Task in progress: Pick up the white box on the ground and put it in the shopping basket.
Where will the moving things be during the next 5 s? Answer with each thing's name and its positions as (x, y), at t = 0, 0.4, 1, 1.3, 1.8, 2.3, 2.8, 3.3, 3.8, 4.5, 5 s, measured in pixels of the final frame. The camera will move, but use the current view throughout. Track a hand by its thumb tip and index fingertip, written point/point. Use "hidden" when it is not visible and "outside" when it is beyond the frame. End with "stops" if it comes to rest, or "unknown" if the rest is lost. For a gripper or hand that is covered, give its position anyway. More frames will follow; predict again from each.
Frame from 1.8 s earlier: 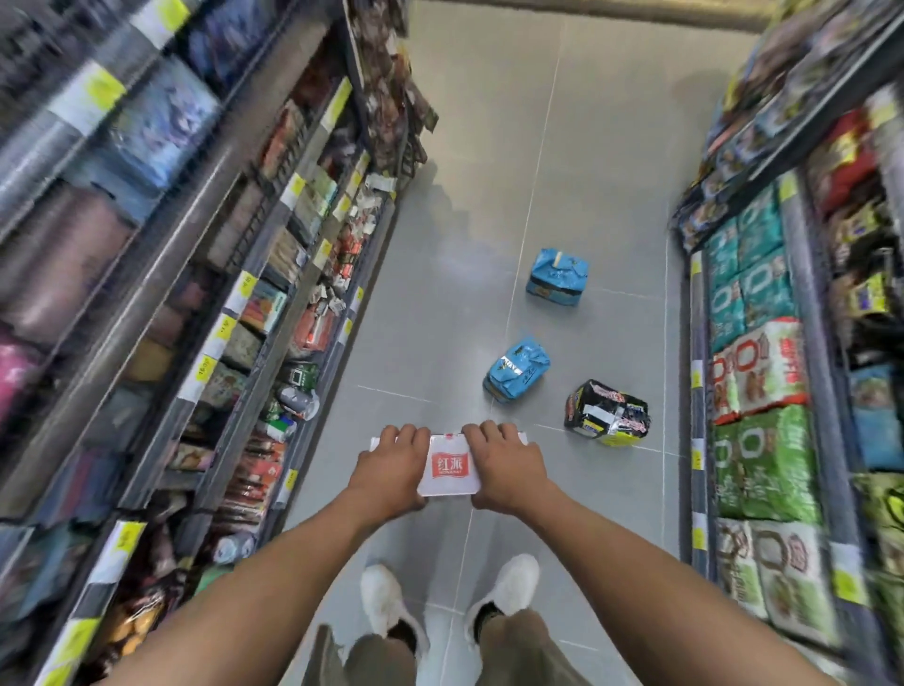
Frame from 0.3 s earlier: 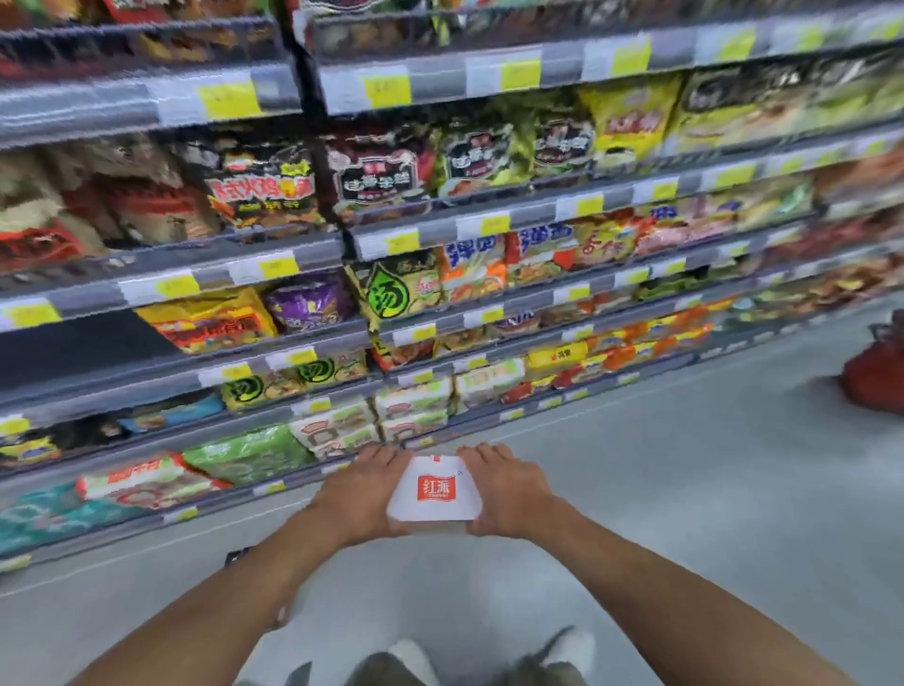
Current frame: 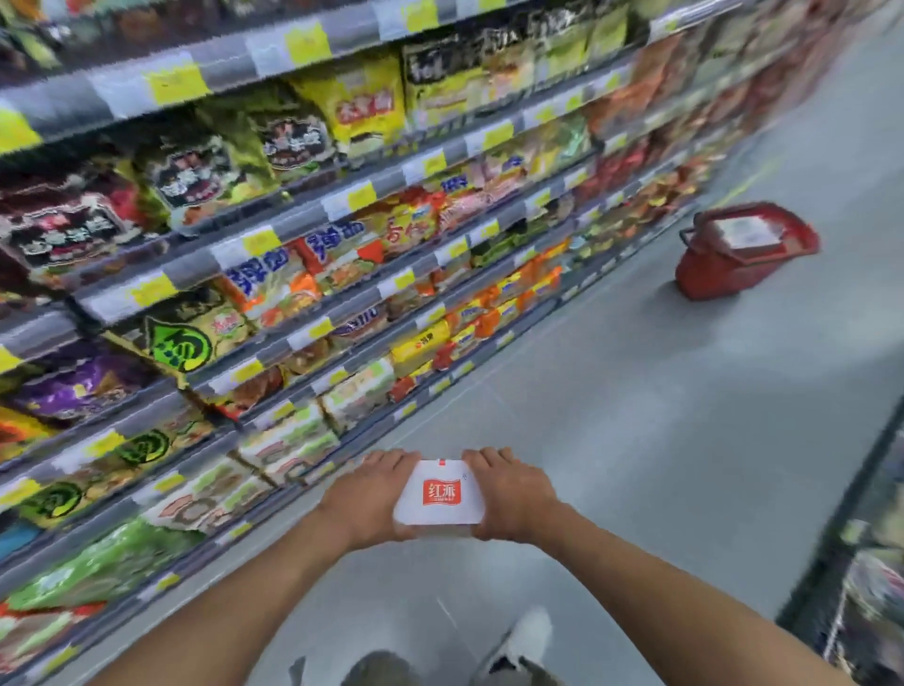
white box with red logo: (441, 494) (626, 475) (735, 396) (767, 357) (833, 303) (866, 240) (876, 186) (886, 181) (873, 193) (852, 197) (807, 220)
left hand: (425, 530)/(422, 451) (627, 490)/(639, 431) (729, 375)/(758, 343) (764, 333)/(798, 306) (845, 275)/(871, 255) (879, 212)/(897, 194) (885, 157)/outside outside (890, 156)/(891, 152) (861, 167)/(860, 167) (826, 178)/(830, 177)
right hand: (469, 527)/(465, 451) (669, 511)/(677, 451) (766, 409)/(788, 374) (792, 359)/(824, 335) (867, 299)/(894, 280) (903, 233)/outside outside outside (903, 190)/outside (871, 188)/(884, 188) (827, 209)/(839, 208)

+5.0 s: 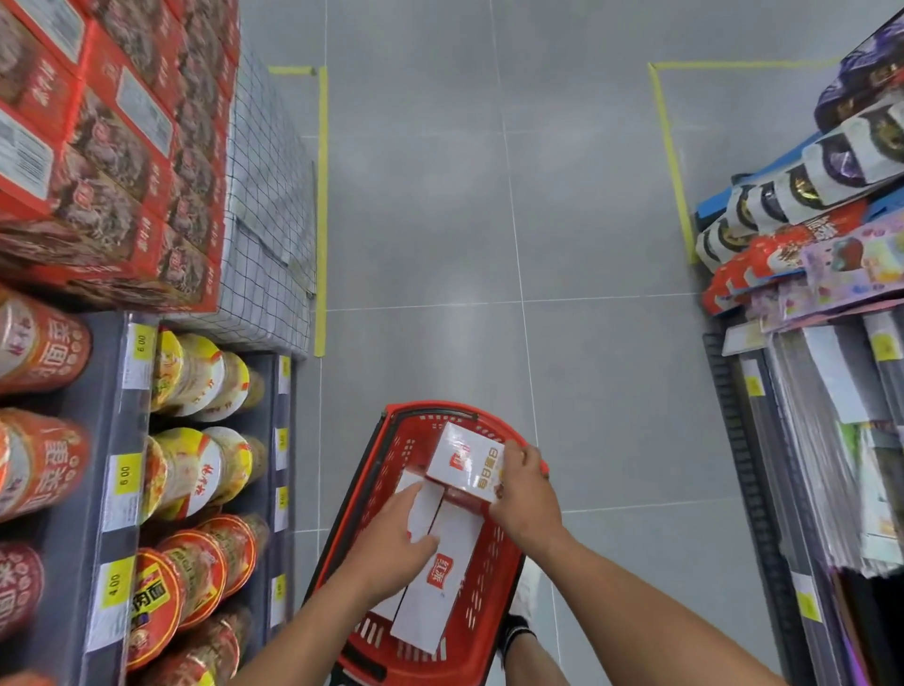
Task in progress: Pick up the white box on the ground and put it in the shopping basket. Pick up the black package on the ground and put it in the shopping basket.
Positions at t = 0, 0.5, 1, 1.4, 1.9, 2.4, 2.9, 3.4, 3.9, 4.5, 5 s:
left hand: (439, 530)/(439, 478) (434, 590)/(421, 532) (422, 596)/(407, 530) outside/(379, 581) outside unknown
right hand: (491, 498)/(503, 449) (470, 492)/(484, 449) (473, 510)/(479, 467) (443, 620)/(485, 503) outside/(352, 669) unknown

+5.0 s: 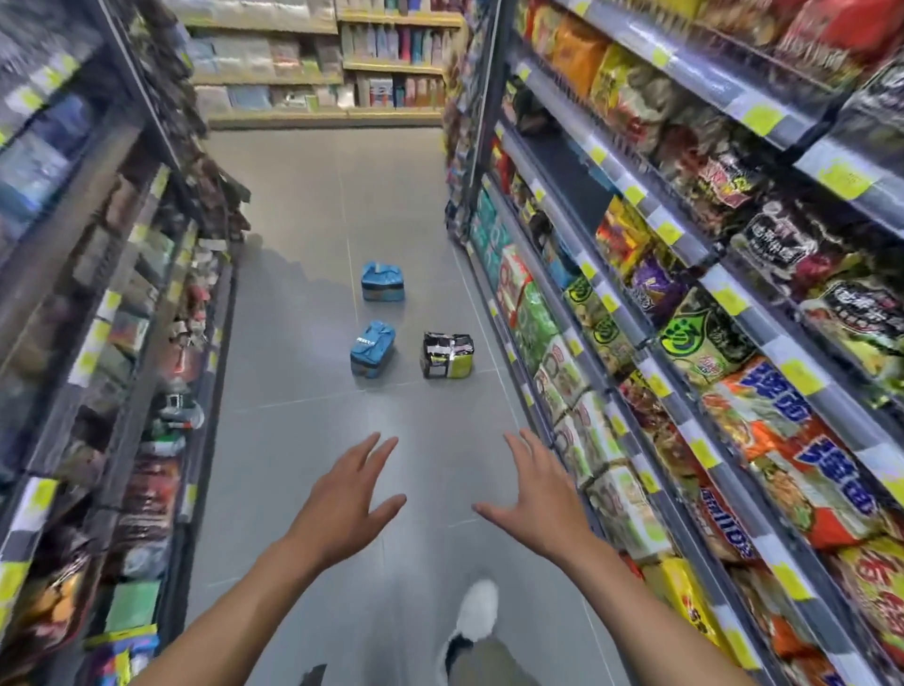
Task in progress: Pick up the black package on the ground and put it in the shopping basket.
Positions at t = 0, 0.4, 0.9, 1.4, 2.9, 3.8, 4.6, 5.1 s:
black noodle package: (448, 355) (448, 355) (448, 355) (448, 355) (448, 349) (459, 206) (525, 104) (560, 149)
left hand: (402, 493)/(389, 436) (428, 344)/(417, 309) (429, 265)/(419, 243) (432, 250)/(428, 236) (437, 334)/(446, 343) (427, 181)/(434, 194) (493, 66)/(508, 83) (546, 117)/(546, 119)
right hand: (472, 498)/(508, 428) (479, 354)/(505, 317) (465, 273)/(486, 249) (466, 252)/(488, 239) (467, 339)/(454, 346) (494, 209)/(475, 215) (531, 118)/(553, 122) (551, 140)/(579, 176)

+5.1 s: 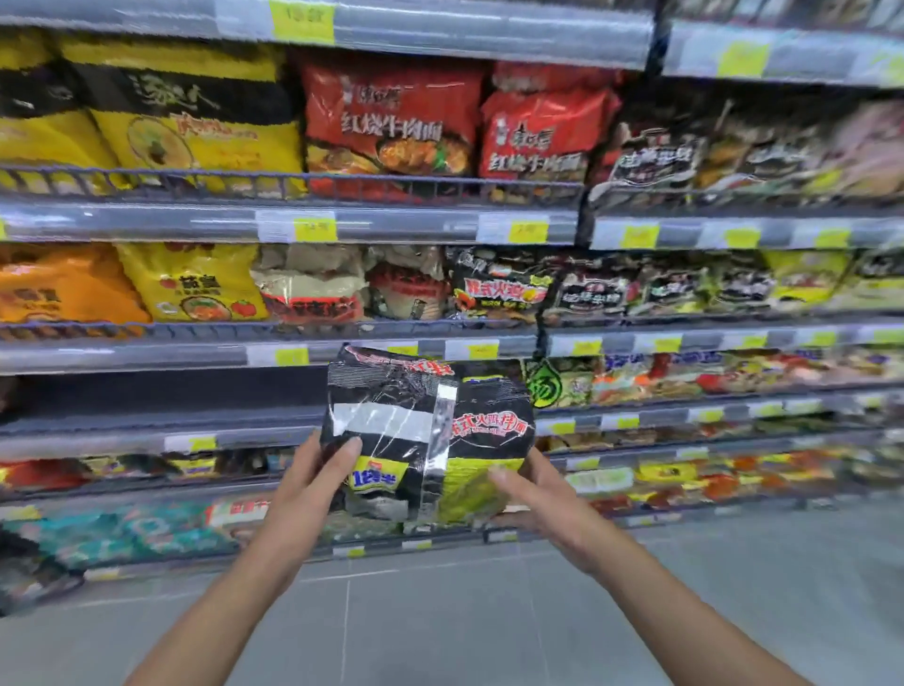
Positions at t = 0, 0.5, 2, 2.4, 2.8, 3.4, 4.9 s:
black noodle package: (429, 438) outside outside outside outside outside outside
left hand: (362, 434)/(354, 435) (794, 594)/(789, 558) outside outside outside outside outside
right hand: (482, 462)/(488, 432) outside outside outside outside outside outside

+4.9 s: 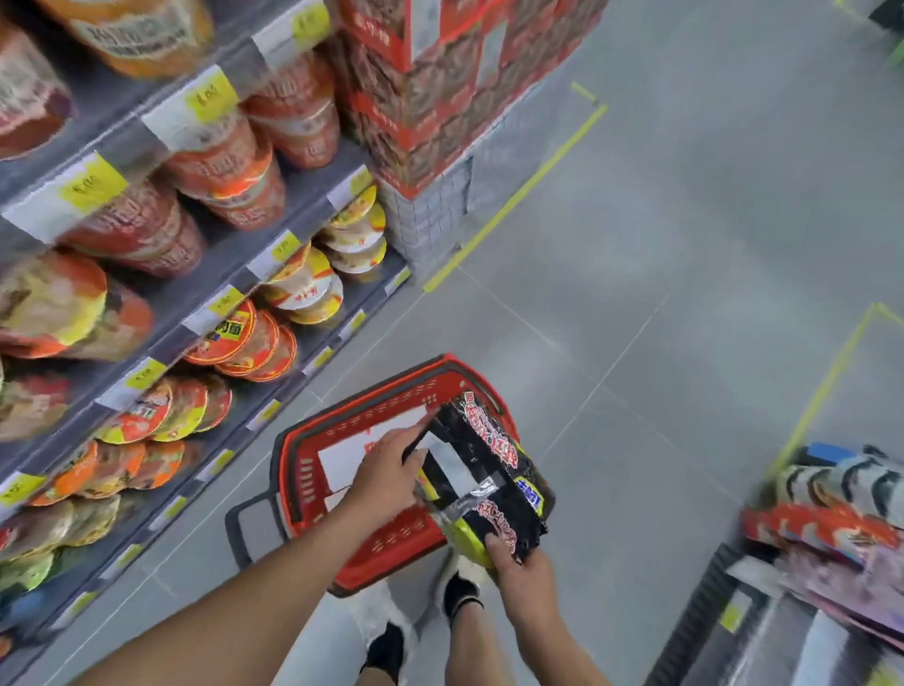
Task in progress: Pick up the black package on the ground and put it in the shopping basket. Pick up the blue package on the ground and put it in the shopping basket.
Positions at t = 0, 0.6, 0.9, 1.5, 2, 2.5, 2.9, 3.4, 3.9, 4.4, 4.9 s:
black noodle package: (480, 478) (488, 441) (489, 447) (490, 441) (477, 454) outside outside hidden hidden hidden hidden
left hand: (422, 445)/(424, 421) (452, 400)/(465, 398) (448, 403)/(453, 399) (448, 423)/(438, 390) (400, 451)/(396, 397) (64, 539)/(2, 339) unknown
right hand: (484, 539)/(488, 536) (488, 497)/(480, 505) (493, 503)/(487, 519) (491, 489)/(489, 496) (486, 463)/(500, 456) (71, 559)/(219, 298) unknown

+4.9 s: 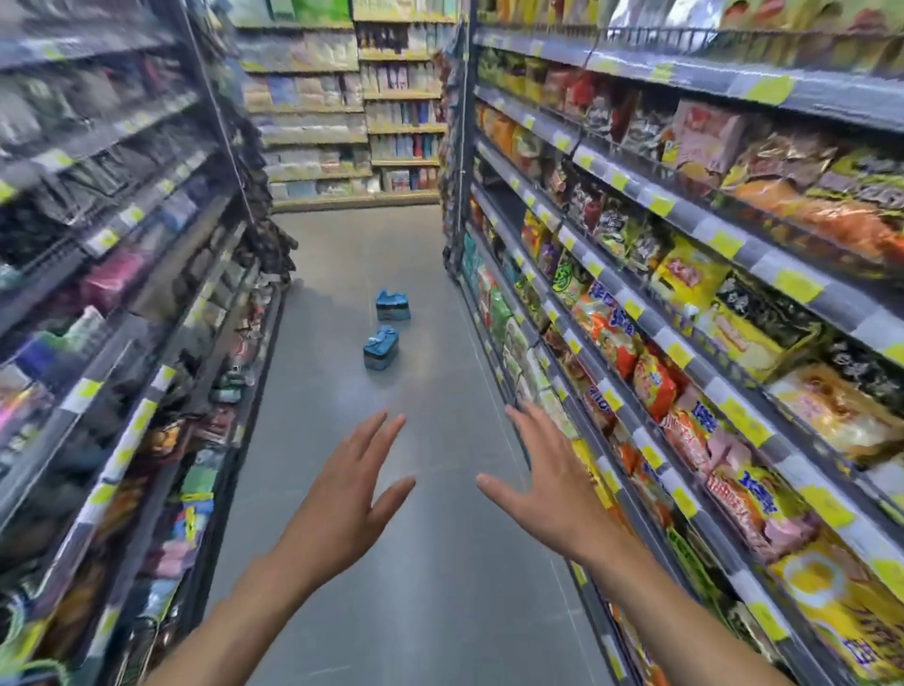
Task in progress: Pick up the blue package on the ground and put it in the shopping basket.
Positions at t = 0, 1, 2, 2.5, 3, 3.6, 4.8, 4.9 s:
blue noodle package: (380, 347) (380, 347) (380, 347) (380, 347) (380, 347) (380, 345) (324, 200) (315, 195)
left hand: (408, 476)/(398, 414) (356, 265)/(347, 242) (347, 197)/(337, 189) (350, 227)/(342, 221) (358, 319)/(356, 327) (357, 340)/(370, 341) (320, 184)/(310, 189) (317, 192)/(301, 186)
right hand: (479, 471)/(508, 399) (407, 258)/(422, 235) (377, 187)/(383, 177) (370, 220)/(372, 215) (378, 305)/(381, 304) (378, 330)/(379, 331) (343, 189)/(335, 184) (337, 184)/(326, 175)

